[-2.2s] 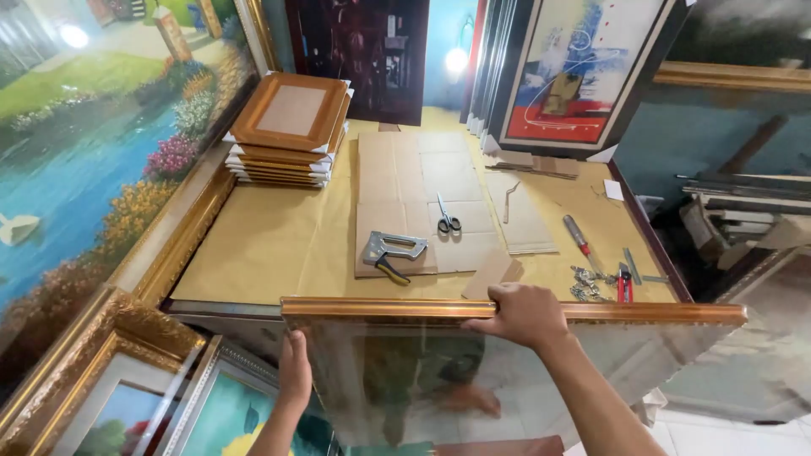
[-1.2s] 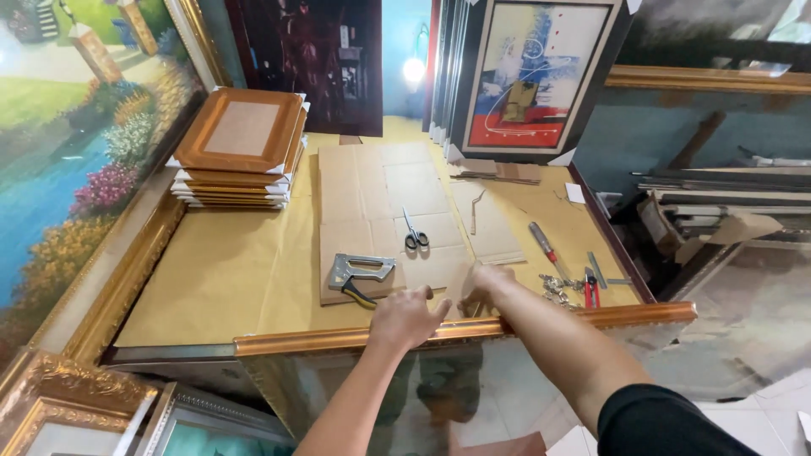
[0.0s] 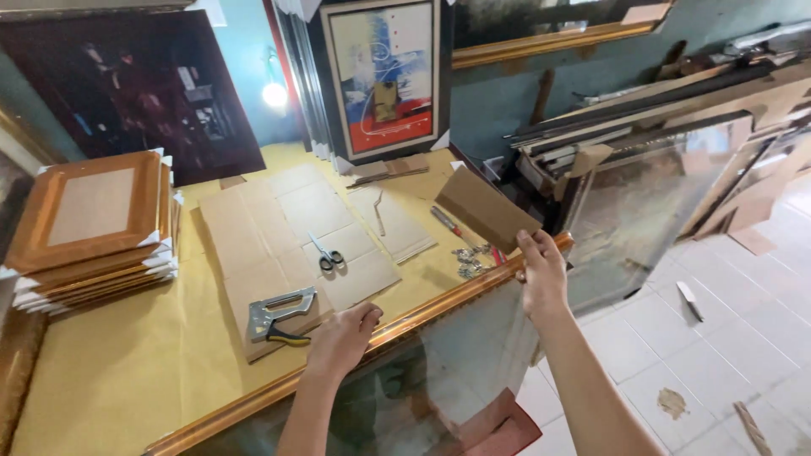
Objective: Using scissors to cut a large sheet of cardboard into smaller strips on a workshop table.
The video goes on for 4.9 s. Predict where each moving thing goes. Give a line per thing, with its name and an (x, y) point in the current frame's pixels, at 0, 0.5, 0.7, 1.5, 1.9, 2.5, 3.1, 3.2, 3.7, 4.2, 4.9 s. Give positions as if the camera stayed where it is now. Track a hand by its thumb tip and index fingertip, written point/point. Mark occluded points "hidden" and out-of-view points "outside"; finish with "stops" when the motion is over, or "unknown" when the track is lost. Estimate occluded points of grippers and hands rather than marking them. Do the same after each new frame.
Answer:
large gold picture frame with glass: (405, 399) (373, 396) (373, 396) (396, 396) (396, 396) (398, 403) (389, 421) (378, 435) (399, 407) (365, 428) (406, 406)
small cardboard piece: (487, 209) (583, 241) (610, 243) (618, 236) (630, 233) (625, 236) (630, 243) (631, 248) hidden hidden (658, 255)
metal staple gun: (280, 314) (280, 314) (280, 314) (280, 314) (280, 314) (280, 314) (280, 314) (280, 314) (280, 314) (297, 312) (526, 208)
left hand: (379, 309)/(381, 319) (553, 243)/(530, 253) (594, 233)/(557, 239) (605, 265)/(551, 231) (588, 251)/(548, 238) (598, 254)/(571, 242) (606, 274)/(566, 258) (604, 275)/(558, 269) (524, 273)/(507, 262) (483, 269)/(462, 265) (620, 283)/(574, 278)
right hand: (523, 233)/(528, 241) (597, 258)/(598, 240) (581, 259)/(576, 252) (583, 262)/(574, 259) (601, 274)/(607, 257) (575, 276)/(572, 241) (598, 282)/(568, 241) (617, 247)/(579, 228) (360, 322)/(343, 309) (313, 336)/(314, 300) (556, 207)/(550, 199)

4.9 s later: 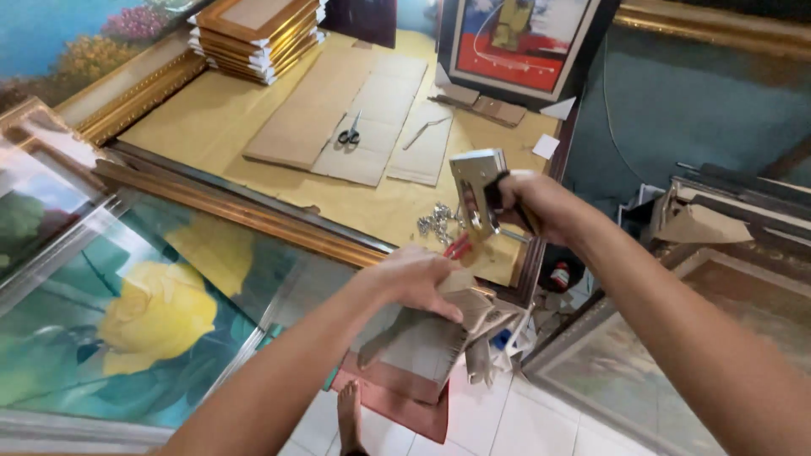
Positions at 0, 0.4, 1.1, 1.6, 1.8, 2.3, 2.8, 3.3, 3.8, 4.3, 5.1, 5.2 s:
large gold picture frame with glass: (304, 281) (306, 321) (307, 392) (301, 403) (300, 401) (287, 403) (285, 362) (240, 321) (222, 295) (246, 290) (243, 274) (245, 281)
small cardboard piece: (469, 308) (454, 378) outside outside outside outside (442, 398) (440, 350) (436, 328) (447, 316) (451, 296) (453, 297)
metal staple gun: (484, 193) (501, 346) (466, 445) (464, 441) (462, 451) (461, 442) (439, 284) (408, 203) (389, 184) stops
left hand: (462, 326)/(450, 290) (452, 400)/(456, 353) outside/(432, 453) outside outside outside (446, 430)/(445, 374) (440, 371)/(446, 329) (432, 347)/(448, 309) (446, 325)/(417, 301) (459, 263)/(434, 266) (460, 259)/(433, 252)
right hand: (486, 202)/(491, 191) (515, 323)/(493, 336) (467, 433)/(469, 437) (497, 446)/(479, 446) (476, 424)/(471, 425) (456, 443)/(460, 449) (448, 306)/(431, 281) (401, 231)/(409, 210) (368, 214)/(370, 199) (479, 315)/(465, 301) (476, 287)/(483, 278) (477, 290)/(482, 277)

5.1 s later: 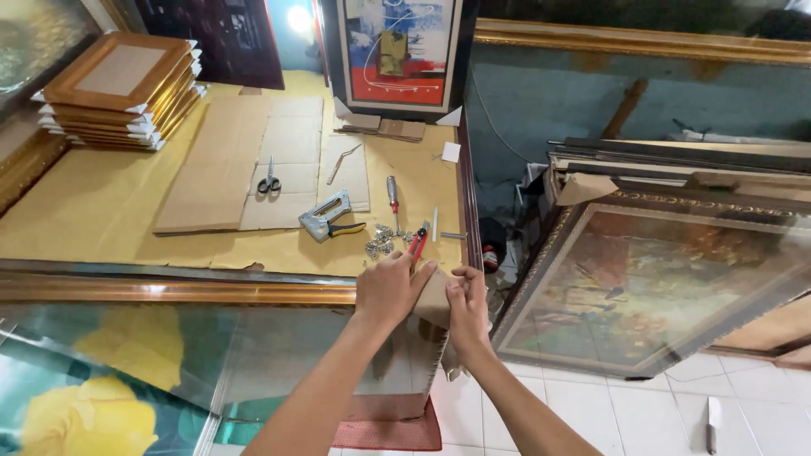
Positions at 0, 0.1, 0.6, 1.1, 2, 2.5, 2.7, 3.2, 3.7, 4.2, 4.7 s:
large gold picture frame with glass: (228, 348) (232, 355) (275, 369) (281, 387) (319, 366) (330, 335) (323, 357) (339, 450) outside outside outside
small cardboard piece: (435, 299) (436, 300) (448, 306) (462, 321) (493, 356) (489, 339) (487, 371) outside outside outside outside
metal staple gun: (329, 217) (329, 217) (329, 217) (329, 217) (329, 217) (329, 223) (320, 223) (463, 425) (444, 448) (441, 424) (441, 440)
left hand: (433, 268)/(411, 278) (432, 265)/(405, 266) (456, 340)/(444, 299) (448, 318)/(438, 316) (473, 349)/(470, 356) (475, 331)/(462, 333) (477, 368)/(461, 365) outside outside outside outside
right hand: (452, 284)/(454, 275) (454, 286)/(454, 274) (457, 303)/(451, 285) (457, 318)/(442, 324) (369, 237)/(357, 226) (356, 232)/(343, 221) (338, 241)/(344, 236) (461, 398)/(448, 402) outside (460, 417)/(430, 419) (441, 445)/(442, 415)

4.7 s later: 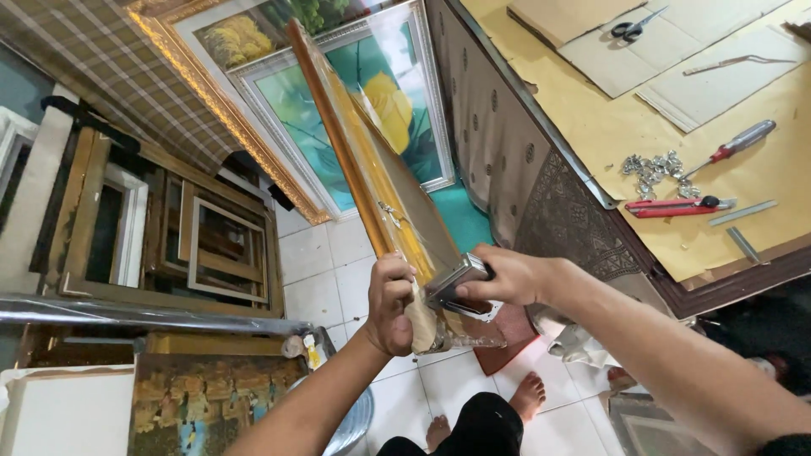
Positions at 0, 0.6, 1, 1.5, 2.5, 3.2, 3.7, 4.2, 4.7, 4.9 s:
large gold picture frame with glass: (387, 196) (411, 171) (499, 146) (544, 113) (510, 61) (502, 65) (510, 85) (494, 55) stops
small cardboard piece: (424, 323) (488, 302) (615, 264) (667, 246) (660, 201) stops
metal staple gun: (464, 288) (554, 287) (705, 224) (725, 95) (689, 37) (687, 68) (677, 91) (758, 91) (758, 107) (758, 107)
black-handled scissors: (634, 28) (634, 28) (634, 28) (634, 28) (634, 28) (634, 28) (634, 28) (634, 28) (636, 23) (614, 38)
left hand: (404, 318)/(407, 302) (477, 292)/(485, 269) (629, 221)/(622, 225) (721, 186)/(687, 196) (626, 74)/(611, 82) (633, 71)/(611, 80) (635, 50)/(616, 59) outside/(585, 1) outside/(536, 0) outside/(534, 0)
right hand: (458, 284)/(486, 282) (552, 296)/(551, 281) (693, 245)/(671, 231) (689, 119)/(729, 107) (641, 69)/(656, 79) (669, 98)/(683, 93) (661, 107)/(689, 81) (711, 74)/(782, 69) (604, 24)/(640, 28) (607, 29)/(609, 40)

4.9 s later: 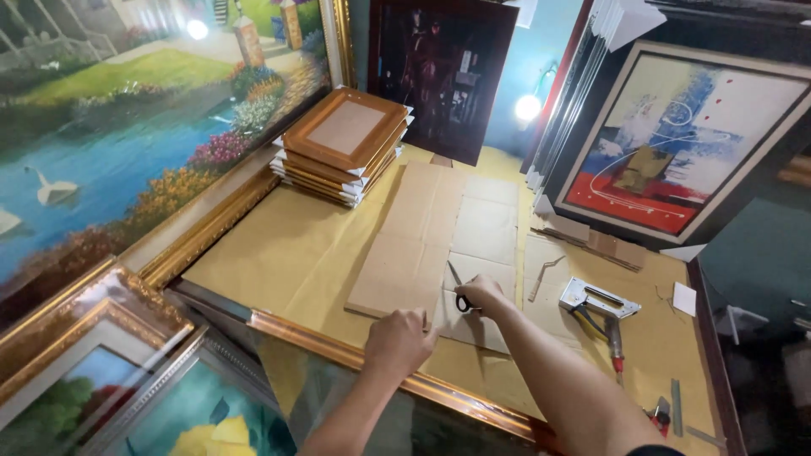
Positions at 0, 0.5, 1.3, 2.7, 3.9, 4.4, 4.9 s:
black-handled scissors: (460, 290) (461, 251) (368, 300) (375, 292) (383, 289) (394, 288) (372, 295)
large cardboard sheet: (441, 248) (441, 248) (447, 234) (462, 216) (462, 216) (464, 218) (459, 231)
left hand: (434, 326)/(419, 335) (420, 358)/(413, 349) (364, 291)/(361, 258) (371, 259)/(377, 253) (369, 256)/(375, 246) (376, 264)/(383, 251) (373, 255)/(380, 273)
right hand: (456, 291)/(464, 298) (455, 253)/(464, 261) (356, 299)/(357, 306) (365, 290)/(363, 299) (368, 284)/(372, 305) (380, 283)/(382, 301) (360, 297)/(366, 310)

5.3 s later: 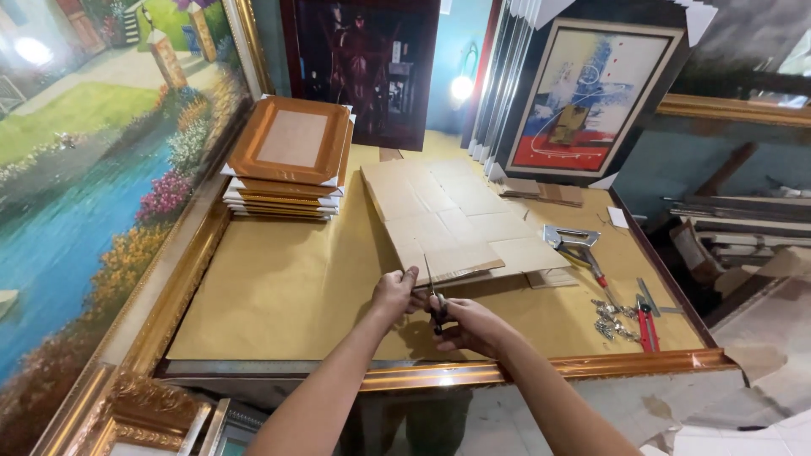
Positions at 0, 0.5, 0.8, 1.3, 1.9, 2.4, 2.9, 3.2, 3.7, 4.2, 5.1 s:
black-handled scissors: (435, 298) (434, 303) (431, 303) (436, 303) (437, 307) (439, 306) (438, 312) (451, 296) (453, 299) (434, 298) (432, 289)
large cardboard sheet: (454, 219) (455, 222) (455, 223) (455, 226) (457, 230) (456, 233) (456, 234) (457, 232) (456, 232) (456, 235) (451, 237)
left hand: (416, 265)/(417, 287) (414, 275)/(416, 294) (409, 277)/(412, 297) (414, 282)/(414, 303) (425, 313)/(412, 284) (419, 321)/(419, 302) (415, 316)/(416, 304) (416, 313)/(413, 309) (421, 309)/(416, 306) (421, 311)/(418, 304) (429, 316)/(424, 314)
right hand: (427, 295)/(426, 312) (427, 300)/(426, 316) (422, 300)/(421, 312) (426, 300)/(432, 314) (427, 305)/(437, 323) (436, 295)/(438, 313) (431, 307)/(435, 320) (448, 286)/(449, 308) (451, 292)/(460, 310) (429, 293)/(433, 300) (432, 281)/(432, 285)

